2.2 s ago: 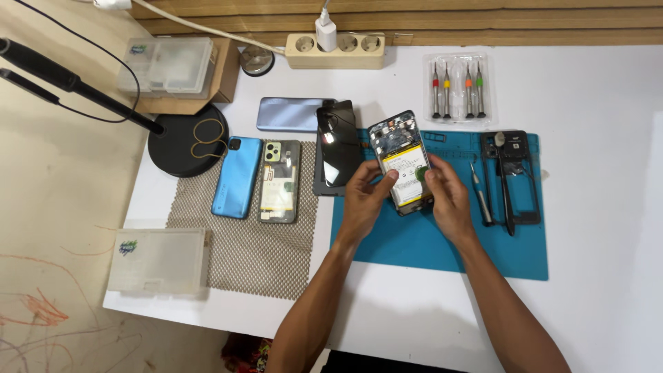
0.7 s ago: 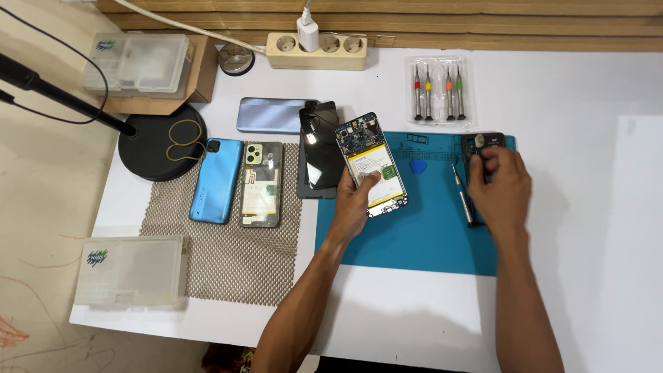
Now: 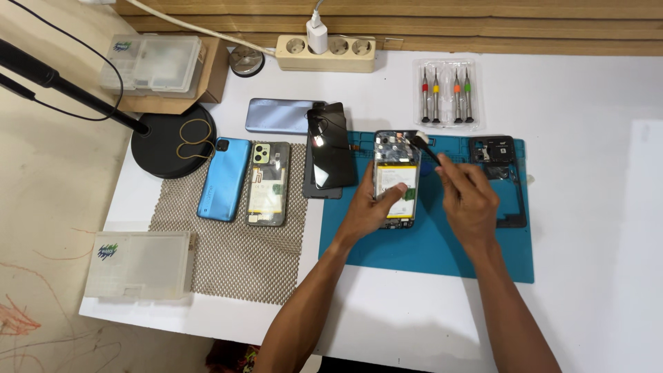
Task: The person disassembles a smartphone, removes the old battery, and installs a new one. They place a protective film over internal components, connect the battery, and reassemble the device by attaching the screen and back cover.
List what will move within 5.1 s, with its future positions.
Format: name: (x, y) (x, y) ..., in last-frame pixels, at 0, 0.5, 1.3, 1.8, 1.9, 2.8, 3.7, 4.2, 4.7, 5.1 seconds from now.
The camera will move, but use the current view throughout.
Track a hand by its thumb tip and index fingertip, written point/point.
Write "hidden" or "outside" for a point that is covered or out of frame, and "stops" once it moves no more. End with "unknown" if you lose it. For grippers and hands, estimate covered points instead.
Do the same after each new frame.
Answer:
opened smartphone chassis: (397, 179) (404, 184) (402, 182) (403, 186) (399, 184) (388, 178) (388, 192) (401, 203) stops
black cleaning brush: (443, 167) (453, 168) (427, 201) (460, 177) (452, 181) (446, 188) (433, 195) stops
left hand: (403, 187)/(393, 159) (412, 194)/(406, 169) (408, 193)/(404, 167) (408, 196)/(403, 170) (406, 193)/(401, 166) (390, 182)/(358, 131) (371, 184)/(394, 204) (397, 200)/(403, 157) stops
right hand: (439, 172)/(440, 156) (449, 171)/(446, 155) (424, 200)/(421, 186) (448, 174)/(452, 163) (442, 180)/(444, 169) (441, 189)/(435, 185) (423, 191)/(421, 182) (430, 193)/(426, 182) stops

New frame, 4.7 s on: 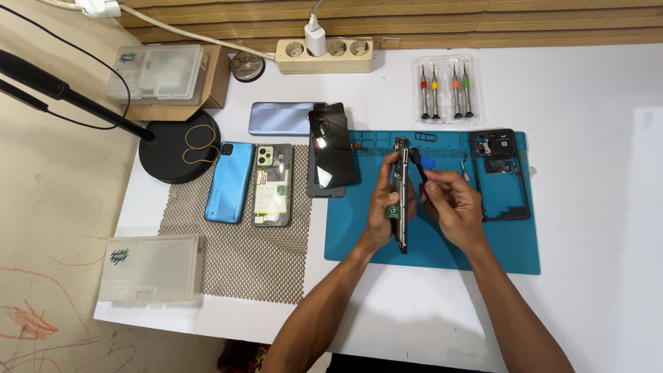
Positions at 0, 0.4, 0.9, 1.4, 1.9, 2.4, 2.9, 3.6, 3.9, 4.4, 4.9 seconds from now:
opened smartphone chassis: (402, 195) (399, 194) (398, 193) (399, 187) (395, 192) (396, 188) (383, 180) (364, 171) stops
black cleaning brush: (428, 184) (427, 184) (428, 185) (429, 182) (428, 188) (436, 189) (451, 172) (407, 221) (415, 199) (408, 218) (386, 226)
left hand: (396, 192)/(399, 150) (395, 194)/(399, 152) (411, 201)/(397, 151) (425, 197)/(393, 151) (404, 202)/(399, 153) (376, 185)/(418, 171) (356, 174)/(406, 161) (335, 163)/(381, 146) (342, 166)/(388, 148) (340, 164)/(385, 147) (342, 165)/(394, 154)
right hand: (429, 188)/(424, 174) (427, 187)/(421, 174) (429, 187)/(422, 176) (433, 182)/(427, 176) (426, 189)/(422, 181) (427, 187)/(422, 175) (441, 174)/(439, 156) (401, 230)/(389, 222) (412, 206)/(399, 194) (399, 222)/(389, 210) (383, 234)/(370, 220)

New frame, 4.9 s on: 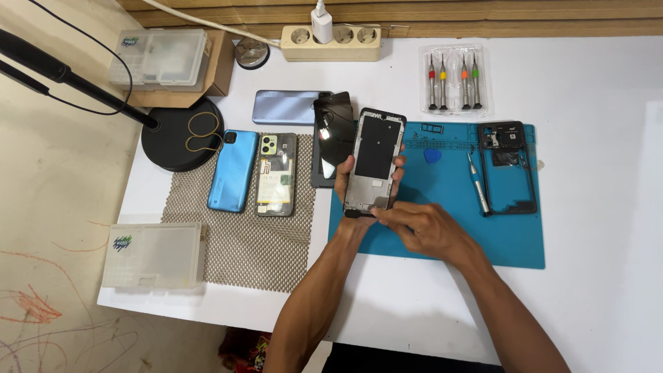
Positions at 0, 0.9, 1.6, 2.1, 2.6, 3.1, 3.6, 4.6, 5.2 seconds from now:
opened smartphone chassis: (374, 164) (382, 164) (391, 165) (414, 169) (417, 169) (417, 168) (415, 170) (380, 162) (386, 159)
black cleaning brush: (392, 219) (487, 159) (547, 168) stops
white and yellow phone battery: hidden hidden hidden (428, 187) (426, 188) (425, 188) (433, 185) (450, 179) (434, 216)
left hand: (348, 156)/(402, 146) (359, 153)/(395, 137) (373, 155)/(404, 137) (402, 169)/(392, 133) (408, 172)/(404, 146) (410, 176)/(405, 147) (411, 175)/(409, 144) (362, 161)/(386, 144) (361, 158)/(397, 141)
right hand: (388, 226)/(375, 212) (481, 160)/(482, 147) (532, 149)/(545, 143) (426, 182)/(421, 170) (428, 175)/(425, 171) (421, 177)/(437, 145) (416, 184)/(426, 149) (444, 165)/(434, 142) (416, 193)/(420, 177)

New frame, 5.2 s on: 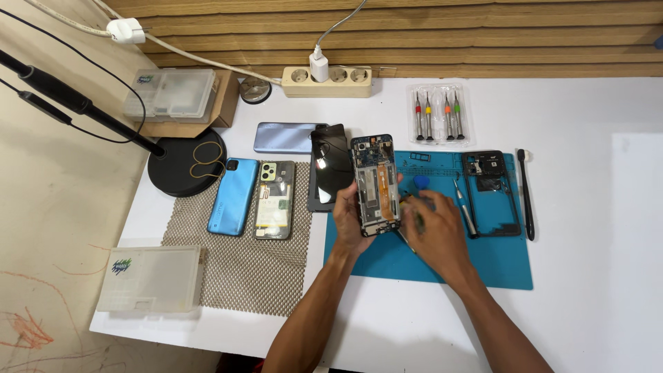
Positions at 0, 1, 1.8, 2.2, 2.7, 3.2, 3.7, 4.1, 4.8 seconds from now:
opened smartphone chassis: (376, 184) (389, 196) (377, 191) (380, 191) (388, 187) (408, 180) (413, 178) (427, 174) (431, 176)
black phone screen panel: (333, 164) (333, 164) (333, 164) (333, 164) (333, 164) (333, 164) (330, 162) (340, 157) (377, 176)
left hand: (353, 183)/(386, 168) (370, 198)/(387, 179) (364, 196)/(377, 176) (363, 192)/(379, 175) (385, 194)/(386, 167) (361, 178)/(347, 164) (352, 175)/(319, 157) (343, 171)/(334, 146) (389, 201)/(375, 169)
right hand: (405, 216)/(409, 201) (399, 208)/(401, 206) (390, 216)/(390, 216) (397, 214)/(392, 200) (383, 221)/(391, 195) (426, 193)/(411, 189) (435, 190)/(413, 183) (444, 188)/(429, 185) (440, 192)/(431, 179)

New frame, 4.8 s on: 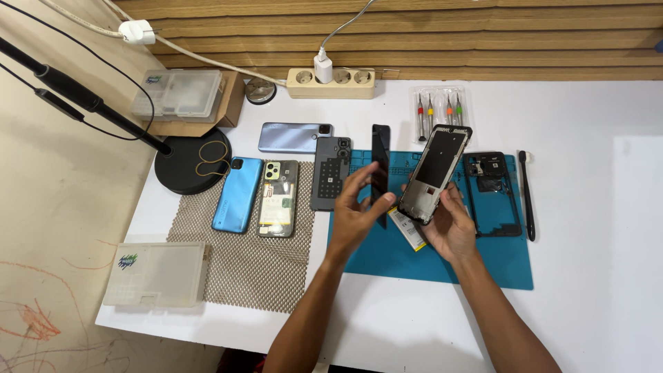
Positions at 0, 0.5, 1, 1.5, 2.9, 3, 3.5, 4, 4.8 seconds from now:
opened smartphone chassis: (434, 174) (440, 172) (425, 178) (418, 178) (413, 179) stops
black phone screen panel: (380, 174) (404, 183) (412, 185) (409, 181) (392, 179) (395, 179) (401, 183) (406, 183) (407, 183)
left hand: (392, 199)/(379, 167) (415, 213)/(405, 179) (413, 210)/(409, 182) (408, 210)/(406, 180) (382, 198)/(388, 173) (391, 202)/(393, 173) (400, 206)/(398, 177) (403, 209)/(403, 181) (405, 209)/(405, 181)
right hand: (443, 190)/(434, 178) (439, 192)/(437, 187) (420, 203)/(421, 191) (418, 205)/(415, 195) (410, 208)/(413, 196) (409, 209)/(410, 195) (413, 207)/(412, 193) stops

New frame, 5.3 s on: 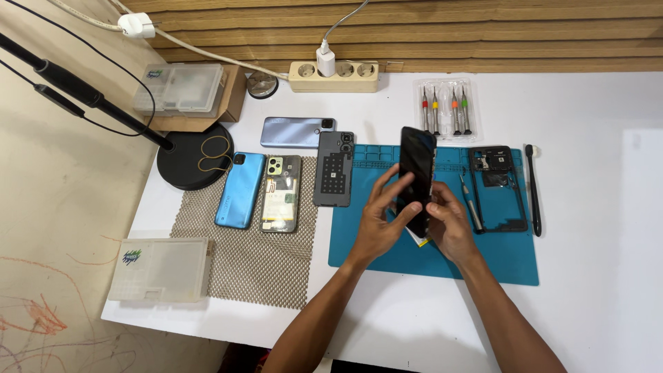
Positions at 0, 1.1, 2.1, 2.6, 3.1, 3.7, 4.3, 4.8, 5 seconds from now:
opened smartphone chassis: (420, 182) (389, 201) (374, 189) (370, 186) (371, 186) (367, 188) (373, 187) stops
black phone screen panel: (415, 182) (389, 201) (374, 189) (370, 186) (371, 186) (367, 188) (373, 187) stops
left hand: (417, 209)/(411, 179) (369, 176)/(374, 169) (347, 169)/(353, 161) (340, 168)/(347, 157) (340, 169)/(345, 157) (337, 170)/(344, 159) (345, 171)/(352, 163) (348, 174)/(354, 164) (343, 170)/(348, 162)
right hand: (430, 205)/(420, 185) (417, 200)/(396, 201) (398, 208)/(390, 214) (378, 240)/(393, 187) (389, 228)/(394, 190) (378, 235)/(386, 190) (379, 233)/(390, 189) (382, 226)/(387, 198) (392, 216)/(389, 191)

